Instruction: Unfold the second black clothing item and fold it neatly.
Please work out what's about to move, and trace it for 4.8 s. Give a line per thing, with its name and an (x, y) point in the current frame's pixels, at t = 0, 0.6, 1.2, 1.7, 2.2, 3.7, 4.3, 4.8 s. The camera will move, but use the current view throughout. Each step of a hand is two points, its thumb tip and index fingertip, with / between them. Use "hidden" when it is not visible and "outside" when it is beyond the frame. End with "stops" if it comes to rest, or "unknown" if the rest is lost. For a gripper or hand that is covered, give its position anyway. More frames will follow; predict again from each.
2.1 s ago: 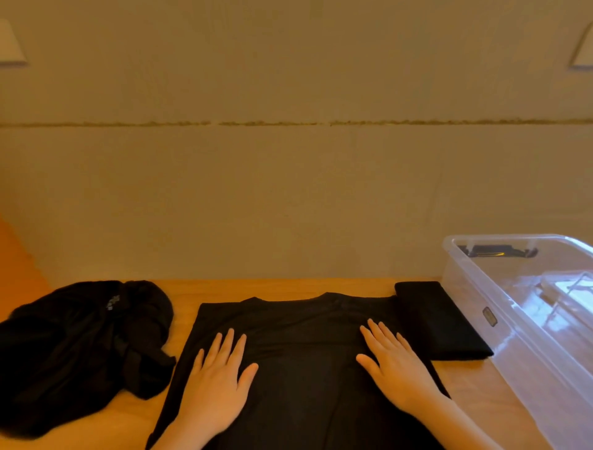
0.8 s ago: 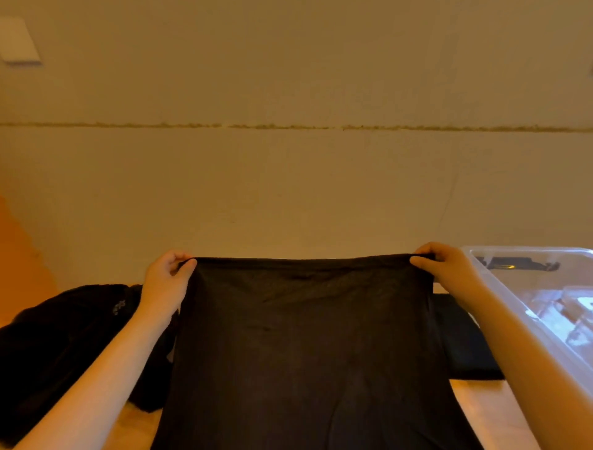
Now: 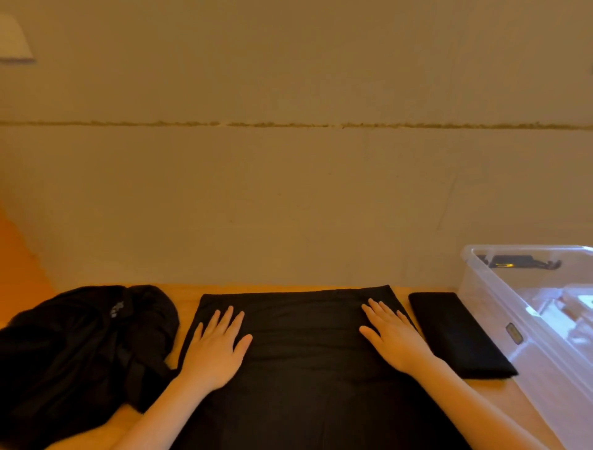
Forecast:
black T-shirt: (306, 371) (306, 371) (306, 371) (308, 386) (306, 390) (306, 390) (312, 384) (313, 332)
left hand: (249, 330)/(239, 305) (256, 437)/(230, 376) outside outside (255, 364)/(240, 333) outside outside outside
right hand: (359, 322)/(364, 299) outside/(411, 373) outside/(477, 423) outside (350, 357)/(357, 326) outside outside/(536, 449) outside

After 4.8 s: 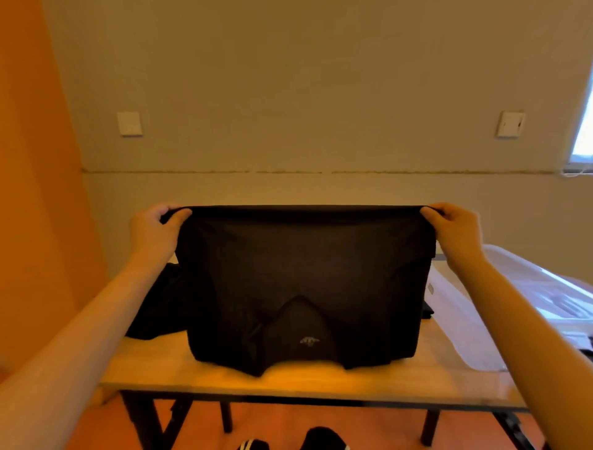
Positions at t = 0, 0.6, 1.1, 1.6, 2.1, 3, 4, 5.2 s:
black T-shirt: (306, 283) (301, 338) (301, 336) (296, 314) (297, 315) (302, 316) (309, 337) (306, 302)
left hand: (188, 205)/(190, 207) (237, 264)/(232, 269) (259, 275)/(253, 265) (293, 329)/(286, 311) (288, 329)/(284, 313) (251, 359)/(244, 331) (209, 403)/(246, 372) (242, 287)/(242, 288)
right hand: (424, 205)/(419, 206) (361, 265)/(362, 270) (350, 270)/(358, 264) (377, 328)/(384, 317) (376, 320)/(384, 314) (361, 363)/(352, 335) (379, 415)/(363, 376) (374, 286)/(375, 285)

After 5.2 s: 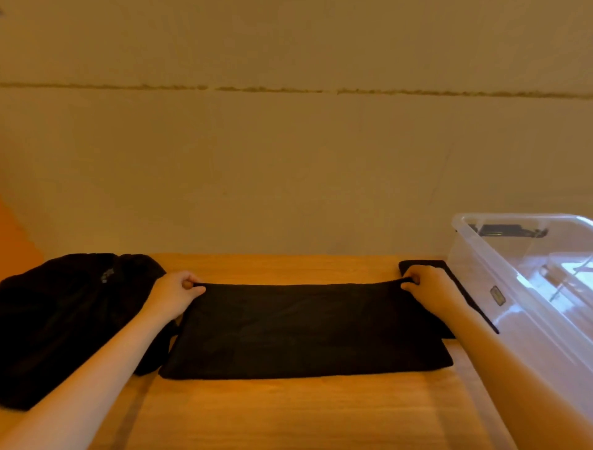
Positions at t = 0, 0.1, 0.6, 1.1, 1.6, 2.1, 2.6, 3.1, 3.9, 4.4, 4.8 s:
black T-shirt: (306, 329) (306, 329) (302, 331) (305, 365) (305, 365) (305, 365) (315, 395) (314, 404) (308, 375) (329, 366) (326, 358)
left hand: (204, 286)/(203, 286) (202, 285)/(202, 285) (193, 287)/(194, 290) (261, 302)/(247, 274) (261, 342)/(237, 306) (197, 334)/(172, 321) (159, 411)/(149, 426) (138, 426)/(138, 443) (266, 337)/(240, 307) (290, 325)/(252, 300) (289, 291)/(268, 263)
right hand: (402, 281)/(402, 276) (400, 278)/(401, 278) (399, 282)/(400, 280) (339, 303)/(346, 274) (367, 334)/(383, 302) (394, 333)/(399, 308) (458, 398)/(469, 425) (474, 402)/(481, 430) (363, 355)/(359, 306) (382, 360)/(375, 326) (384, 397)/(380, 348)

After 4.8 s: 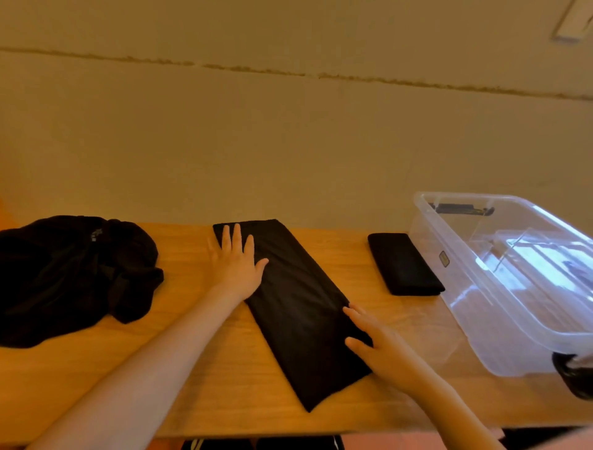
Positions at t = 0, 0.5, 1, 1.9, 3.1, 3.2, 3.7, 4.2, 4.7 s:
black T-shirt: (296, 306) (300, 302) (289, 325) (312, 396) (297, 314) (298, 312) (295, 313) (295, 313) (297, 318)
left hand: (267, 255)/(248, 231) (336, 396)/(319, 328) (310, 448)/(307, 360) (266, 353)/(277, 345) (258, 256)/(257, 254) (258, 256)/(256, 255) (277, 286)/(262, 263) (267, 364)/(271, 325) (275, 323)/(267, 318)
right hand: (344, 337)/(343, 301) (368, 344)/(375, 354) (351, 391)/(334, 338) (369, 351)/(367, 362) (322, 259)/(325, 256) (321, 259)/(326, 256) (309, 272)/(317, 251) (334, 374)/(314, 325) (329, 300)/(323, 299)

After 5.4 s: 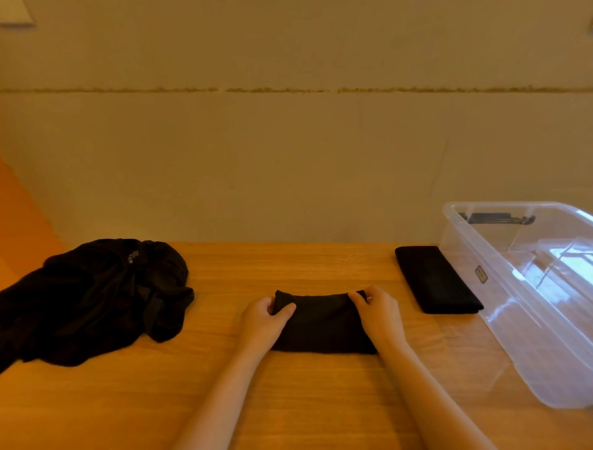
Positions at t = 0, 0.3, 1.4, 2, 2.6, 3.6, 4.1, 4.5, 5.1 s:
black T-shirt: (322, 323) (320, 323) (324, 330) (348, 333) (381, 331) (438, 270) stops
left hand: (292, 301)/(289, 305) (282, 297)/(281, 310) (297, 297)/(298, 297) (310, 310)/(305, 342) (394, 301)/(387, 296) (429, 237)/(425, 237) (420, 234)/(407, 223) (433, 278)/(409, 253) (425, 290)/(408, 268)
right hand: (351, 291)/(355, 302) (350, 291)/(360, 301) (357, 308)/(355, 298) (387, 319)/(376, 314) (402, 336)/(420, 301) (462, 285)/(473, 276) (431, 295)/(460, 271) (446, 299)/(453, 288) (432, 296)/(443, 283)

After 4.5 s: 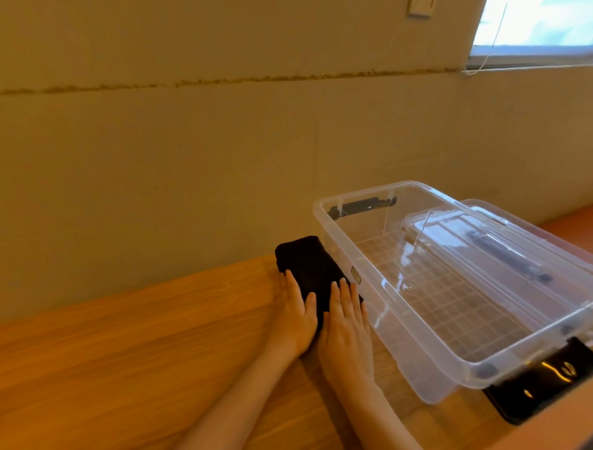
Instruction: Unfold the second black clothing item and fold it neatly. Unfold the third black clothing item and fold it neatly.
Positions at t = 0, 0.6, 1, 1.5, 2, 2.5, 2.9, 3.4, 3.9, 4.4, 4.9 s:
black T-shirt: outside outside outside outside outside (49, 313) (132, 258) (100, 223) outside (67, 230) (38, 241)
left hand: (312, 290)/(286, 265) (302, 310)/(287, 285) (165, 388)/(151, 348) outside outside outside outside unknown
right hand: (326, 311)/(334, 293) (311, 315)/(323, 291) (205, 355)/(226, 328) outside outside outside (49, 90)/(60, 107) (117, 40)/(135, 58) outside outside outside

